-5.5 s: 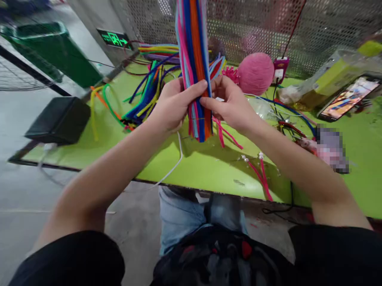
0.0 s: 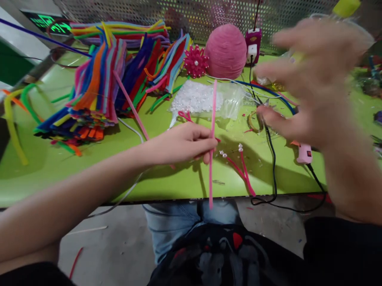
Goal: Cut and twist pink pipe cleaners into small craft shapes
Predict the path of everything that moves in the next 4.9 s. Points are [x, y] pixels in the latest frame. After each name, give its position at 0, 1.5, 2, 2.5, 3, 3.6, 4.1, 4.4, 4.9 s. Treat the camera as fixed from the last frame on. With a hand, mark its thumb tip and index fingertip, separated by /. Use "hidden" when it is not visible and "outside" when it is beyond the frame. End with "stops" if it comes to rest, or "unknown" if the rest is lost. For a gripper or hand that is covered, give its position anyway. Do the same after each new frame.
light pink pipe cleaner: [213, 143] [215, 98] [216, 87] [256, 97] [260, 103] [258, 105] [259, 107] [257, 107] [231, 104]
left hand: [217, 145]/[208, 162] [225, 131]/[222, 144] [232, 134]/[215, 153] [220, 134]/[224, 147] [220, 141]/[227, 139] [213, 141]/[215, 137] [217, 139]/[214, 141] [221, 140]/[206, 145] [204, 121]/[187, 129]
right hand: [262, 100]/[262, 71] [224, 104]/[213, 111] [217, 114]/[203, 117] [223, 105]/[223, 121] [227, 112]/[226, 123] [227, 115]/[225, 122] [227, 117]/[222, 124] [229, 113]/[224, 120] [262, 81]/[264, 95]

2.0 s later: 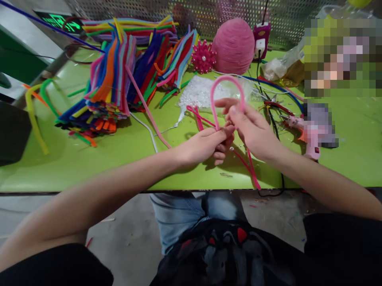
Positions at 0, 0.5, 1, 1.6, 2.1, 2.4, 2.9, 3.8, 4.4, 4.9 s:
light pink pipe cleaner: [227, 78] [268, 88] [271, 93] [269, 96] [270, 98] [269, 97] [242, 96] [211, 48] [200, 50] [210, 36]
scissors with red and yellow handles: [275, 108] [275, 108] [275, 108] [275, 108] [275, 108] [275, 108] [275, 108] [265, 113] [276, 71] [279, 62]
left hand: [241, 127]/[224, 145] [229, 126]/[233, 139] [229, 133]/[236, 131] [222, 133]/[223, 130] [227, 130]/[223, 133] [231, 131]/[216, 137] [215, 112]/[197, 120] [190, 83]/[177, 96] [184, 84]/[174, 95] [182, 80]/[177, 97]
right hand: [228, 105]/[214, 109] [235, 96]/[233, 113] [239, 102]/[236, 114] [239, 105]/[235, 114] [238, 107]/[232, 116] [241, 103]/[234, 112] [274, 72]/[274, 87] [259, 115]/[274, 108] [268, 73]/[274, 73] [266, 54]/[270, 75]

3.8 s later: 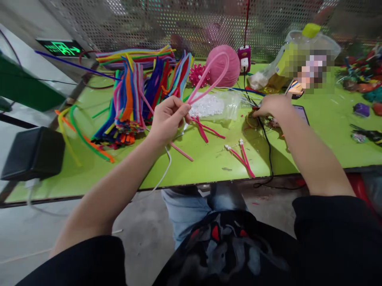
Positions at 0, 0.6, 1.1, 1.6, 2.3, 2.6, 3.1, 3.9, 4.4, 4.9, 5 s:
light pink pipe cleaner: [208, 78] [199, 77] [207, 72] [216, 70] [318, 95] [285, 105] [231, 69] [213, 112] [205, 107] [210, 111] [210, 111]
scissors with red and yellow handles: [254, 116] [257, 83] [259, 77] [266, 68] [287, 21] [307, 28] outside [249, 102] [251, 108] stops
left hand: [194, 102]/[185, 111] [189, 102]/[181, 110] [191, 102]/[185, 112] [195, 103]/[188, 115] [280, 120]/[272, 129] [263, 120]/[256, 128] [211, 112]/[210, 120] [184, 146]/[184, 149] [180, 147]/[180, 151] [183, 149]/[183, 152] [184, 149]/[183, 152]
right hand: [250, 118]/[261, 111] [252, 85]/[257, 85] [248, 72]/[254, 87] [271, 54]/[275, 71] [268, 25]/[274, 37] unknown

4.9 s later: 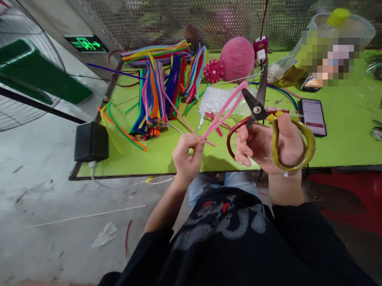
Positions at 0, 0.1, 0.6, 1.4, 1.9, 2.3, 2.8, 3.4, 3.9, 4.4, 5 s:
light pink pipe cleaner: [226, 110] [226, 111] [228, 112] [225, 114] [219, 113] [223, 111] [223, 116] [227, 113] [231, 115] [227, 116] [217, 114]
scissors with red and yellow handles: [263, 118] [262, 118] [266, 116] [258, 117] [251, 123] [257, 119] [246, 121] [242, 134] [246, 134] [267, 110] [227, 108]
left hand: [202, 142]/[202, 145] [203, 142]/[202, 145] [204, 143]/[203, 147] [202, 144]/[202, 147] [196, 139]/[196, 142] [200, 138]/[199, 143] [205, 138]/[205, 141] [230, 107]/[219, 104] [229, 119]/[228, 130] [234, 116]/[226, 128] [220, 94]/[224, 103]
right hand: [280, 110]/[246, 142] [280, 110]/[244, 142] [284, 108]/[251, 140] [267, 118]/[251, 144] [258, 134]/[240, 145] [260, 129]/[247, 146] [230, 135]/[237, 143] [226, 149]/[239, 155] [249, 140]/[238, 155] [254, 114]/[253, 131] [227, 103]/[231, 108]

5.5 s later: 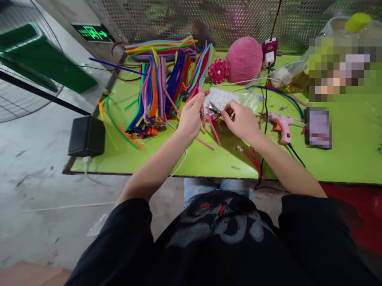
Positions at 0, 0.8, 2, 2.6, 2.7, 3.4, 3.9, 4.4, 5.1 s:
light pink pipe cleaner: [208, 118] [217, 115] [224, 119] [223, 121] [223, 121] [223, 126] [224, 123] stops
left hand: [202, 87]/[208, 91] [208, 95]/[210, 102] [227, 121]/[223, 126] [226, 125]/[222, 130] [226, 125]/[222, 129] [228, 133]/[221, 134] [230, 126]/[223, 129] [229, 124]/[218, 131] [222, 124]/[221, 126]
right hand: [221, 114]/[222, 115] [227, 116]/[221, 112] [225, 122]/[222, 123] [225, 123]/[225, 126] [225, 124]/[225, 127] [224, 129]/[230, 133] [226, 123]/[229, 128] [223, 124]/[223, 127] [220, 120]/[229, 126]

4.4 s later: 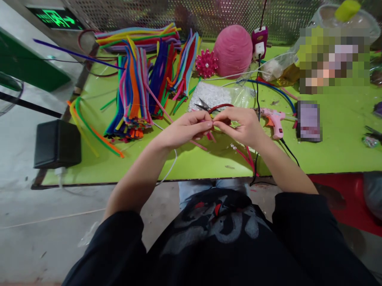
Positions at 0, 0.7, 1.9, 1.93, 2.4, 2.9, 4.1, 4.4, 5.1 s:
light pink pipe cleaner: [213, 122] [215, 120] [214, 131] [214, 131] [209, 135] [208, 132] [219, 127] [216, 132] [216, 131]
left hand: [220, 124]/[208, 132] [212, 124]/[212, 126] [220, 127]/[215, 133] [220, 129]/[214, 133] [222, 133]/[212, 136] [219, 131]/[208, 133] [217, 130]/[216, 131] [220, 131]/[212, 136] [218, 134]/[211, 134]
right hand: [213, 124]/[214, 128] [210, 120]/[220, 126] [220, 130]/[219, 134] [220, 131]/[218, 134] [224, 131]/[218, 132] [221, 130]/[217, 130] [215, 125]/[228, 130] [220, 133]/[219, 137] [219, 131]/[218, 134]

